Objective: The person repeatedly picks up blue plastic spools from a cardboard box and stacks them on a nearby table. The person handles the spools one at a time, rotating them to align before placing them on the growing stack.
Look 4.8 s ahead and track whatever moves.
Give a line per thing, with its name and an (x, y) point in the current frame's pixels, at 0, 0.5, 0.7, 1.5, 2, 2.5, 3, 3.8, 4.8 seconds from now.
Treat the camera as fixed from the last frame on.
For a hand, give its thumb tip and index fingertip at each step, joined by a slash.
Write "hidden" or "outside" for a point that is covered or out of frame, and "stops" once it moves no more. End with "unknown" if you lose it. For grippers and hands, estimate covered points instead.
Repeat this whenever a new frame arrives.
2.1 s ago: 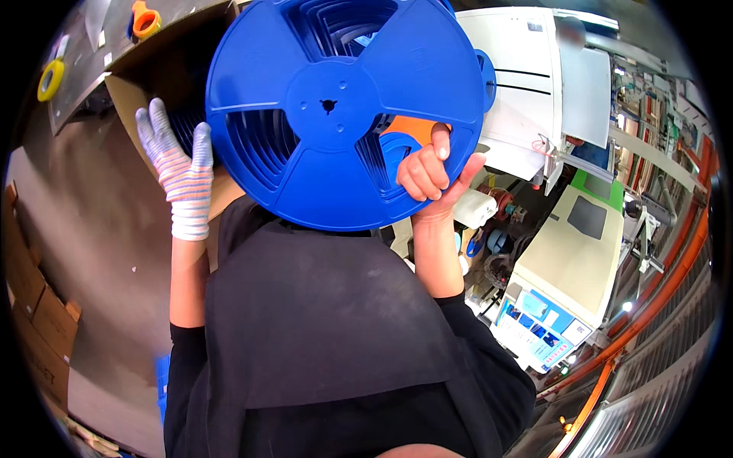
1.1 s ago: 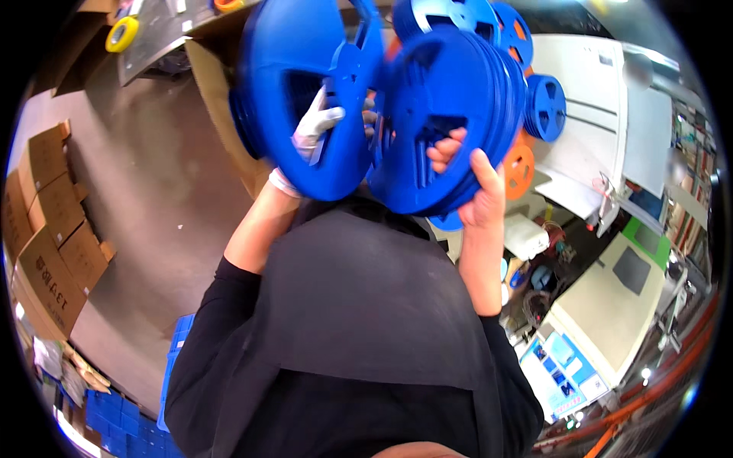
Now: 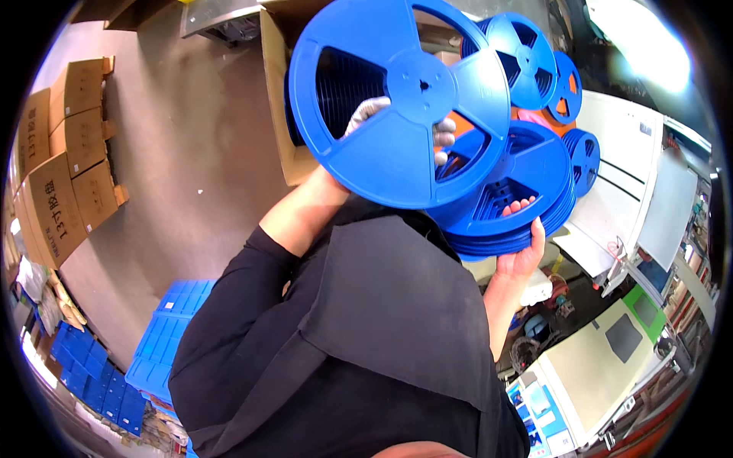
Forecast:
stack of blue plastic spools: (500, 189) (506, 195) (512, 209) (499, 233) (505, 242) (520, 183) (525, 203) (536, 209) (506, 188)
blue plastic spool: (412, 92) (433, 104) (459, 128) (483, 153) (483, 149) (350, 62) (452, 138) (473, 182) (426, 100)
left hand: (391, 102)/(445, 112) (409, 109)/(467, 127) (433, 139)/(480, 157) (451, 156)/(494, 187) (450, 145)/(489, 175) (314, 86)/(363, 71) (430, 153)/(440, 109) (447, 185)/(458, 145) (418, 115)/(446, 126)
right hand: (536, 220)/(532, 198) (540, 237)/(536, 209) (537, 258)/(534, 230) (529, 272)/(526, 253) (531, 272)/(528, 250) (557, 278)/(556, 247) (567, 237)/(550, 206) (540, 213)/(540, 195) (567, 222)/(541, 202)

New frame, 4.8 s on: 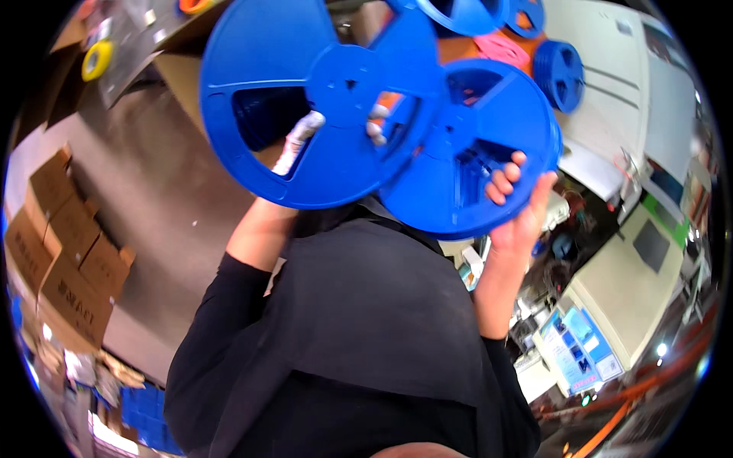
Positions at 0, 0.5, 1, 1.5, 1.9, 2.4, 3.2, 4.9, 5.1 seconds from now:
stack of blue plastic spools: (470, 149) (476, 158) (470, 147) (472, 130) (477, 115) (486, 121) (473, 158) (424, 145) (424, 142)
blue plastic spool: (332, 86) (349, 95) (322, 77) (204, 108) (208, 105) (401, 113) (350, 92) (252, 70) (238, 118)
left hand: (325, 111)/(372, 101) (307, 113)/(379, 103) (286, 94)/(359, 82) (180, 164)/(224, 101) (197, 154)/(245, 93) (400, 131)/(397, 88) (314, 127)/(380, 118) (244, 66)/(258, 65) (233, 123)/(243, 123)
right hand: (554, 175)/(518, 155) (543, 174)/(515, 157) (546, 202)/(530, 177) (562, 235)/(540, 198) (571, 220)/(555, 187) (468, 172)/(457, 134) (526, 183)/(508, 164) (476, 172)/(461, 162) (480, 170)/(463, 158)

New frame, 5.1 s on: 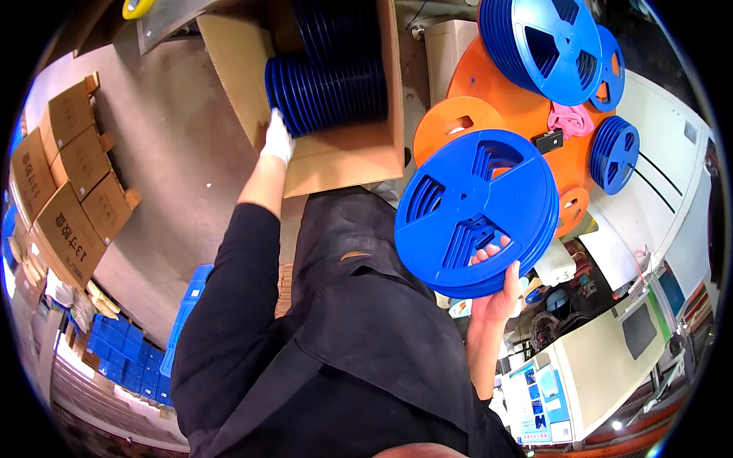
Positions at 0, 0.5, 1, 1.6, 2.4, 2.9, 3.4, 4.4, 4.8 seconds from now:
stack of blue plastic spools: (475, 210) (495, 217) (524, 239) (526, 254) (522, 265) (520, 257) (540, 257) (517, 264) (510, 215)
blue plastic spool: (466, 199) (487, 200) (522, 217) (517, 213) (433, 200) (421, 156) (245, 150) (294, 126) (274, 62)
left hand: (274, 106)/(284, 105) (301, 147)/(308, 144) (309, 153)/(311, 119) (486, 228)/(478, 151) (374, 232)/(473, 216) (360, 173)/(474, 193) (211, 242)/(285, 148) (294, 134)/(309, 127) (273, 65)/(290, 64)
right hand: (519, 262)/(506, 237) (553, 288)/(539, 254) (578, 305)/(573, 285) (589, 320)/(578, 269) (558, 283)/(554, 258) (574, 304)/(567, 270) (571, 342)/(576, 311) (562, 319)/(553, 278) (532, 253)/(532, 235)

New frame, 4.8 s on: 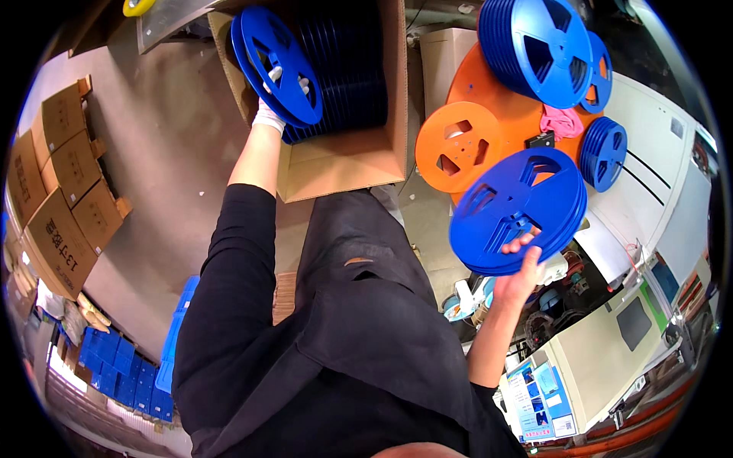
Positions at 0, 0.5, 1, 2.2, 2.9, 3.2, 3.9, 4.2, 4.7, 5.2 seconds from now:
stack of blue plastic spools: (518, 210) (458, 147) (427, 110) (427, 110) (427, 110) (462, 152) (533, 264) (526, 287) (522, 359) (527, 326)
blue plastic spool: (277, 65) (286, 68) (283, 88) (296, 64) (277, 104) stops
blue plastic spool: hidden hidden hidden hidden (460, 157) (463, 161) (520, 202) (512, 213) (504, 266) (512, 249)
left hand: (278, 66)/(294, 67) (291, 70)/(293, 68) (287, 93)/(289, 86) (300, 63)/(300, 56) (303, 153)/(307, 151) (318, 166)/(322, 161) (370, 196)/(370, 180) (473, 281)/(493, 276) (488, 284)/(489, 282) (334, 260)/(320, 259)
right hand: (539, 245)/(536, 229) (415, 174)/(443, 165) (313, 39)/(320, 28) (345, 51)/(346, 31) (424, 188)/(452, 168) (403, 192)/(427, 171) (562, 261)/(551, 238) (563, 291)/(558, 275) (552, 334)/(539, 323) (557, 317)/(553, 303)

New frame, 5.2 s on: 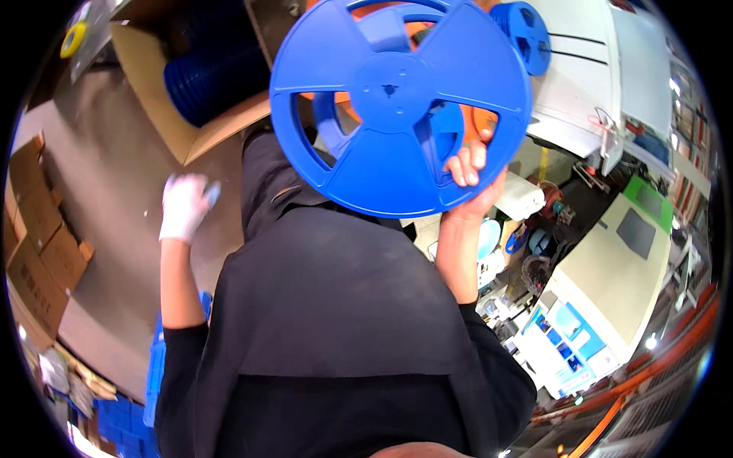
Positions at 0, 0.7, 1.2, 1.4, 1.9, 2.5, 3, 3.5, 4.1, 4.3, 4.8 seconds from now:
stack of blue plastic spools: (397, 97) (413, 72) (433, 121) (433, 116) (428, 99) (409, 76) (399, 62) (342, 79) (332, 80) (327, 72) (288, 47)
blue plastic spool: (391, 90) (359, 67) (295, 85) (297, 82) (265, 53) (143, 107) (196, 90) (311, 74) (317, 83) (315, 77) (285, 52)
left hand: (214, 189)/(202, 193) (353, 92)/(327, 58) (259, 111)/(326, 85) (255, 108)/(333, 86) (226, 75)/(299, 54) (129, 155)/(178, 91) (216, 93)/(239, 79) (293, 103)/(327, 85) (305, 112)/(362, 92) (289, 101)/(359, 89) (252, 66)/(315, 56)
right hand: (511, 155)/(486, 130) (441, 131)/(388, 78) (486, 128)/(457, 114) (498, 131)/(469, 115) (522, 147)/(490, 122) (497, 140)/(488, 120) (512, 115)/(474, 85) (261, 185)/(261, 115) (311, 149)/(304, 90) (474, 94)/(489, 69) (407, 76)/(413, 54)

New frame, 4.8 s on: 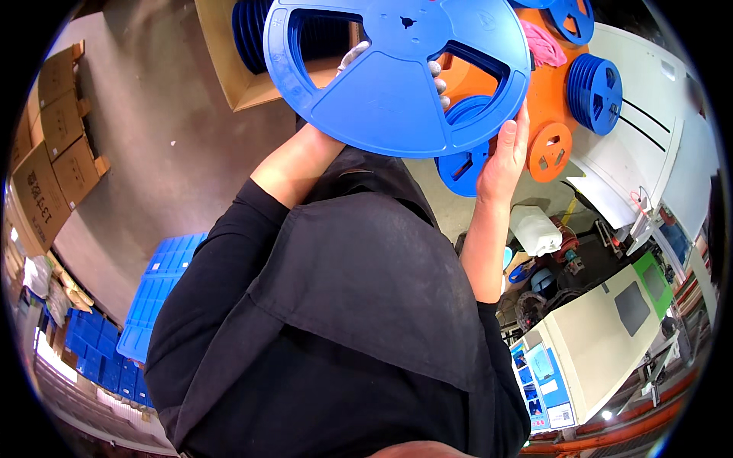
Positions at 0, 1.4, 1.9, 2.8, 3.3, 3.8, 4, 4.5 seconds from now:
stack of blue plastic spools: (403, 34) (277, 0) hidden hidden hidden hidden hidden hidden
blue plastic spool: (401, 40) (261, 3) hidden hidden hidden hidden hidden hidden
tall stack of blue plastic spools: outside outside outside outside outside (415, 19) (430, 30) (473, 36)
left hand: (364, 41)/(433, 59) outside/(252, 14) (249, 101)/(254, 107) (259, 97)/(263, 103) (234, 25)/(242, 18) outside (400, 59)/(446, 5) (426, 32)/outside
right hand: (511, 118)/(518, 95) (366, 98)/(374, 91) outside outside (591, 71)/(556, 35) (592, 132)/(551, 85) (592, 146)/(552, 104) (532, 73)/(495, 32)

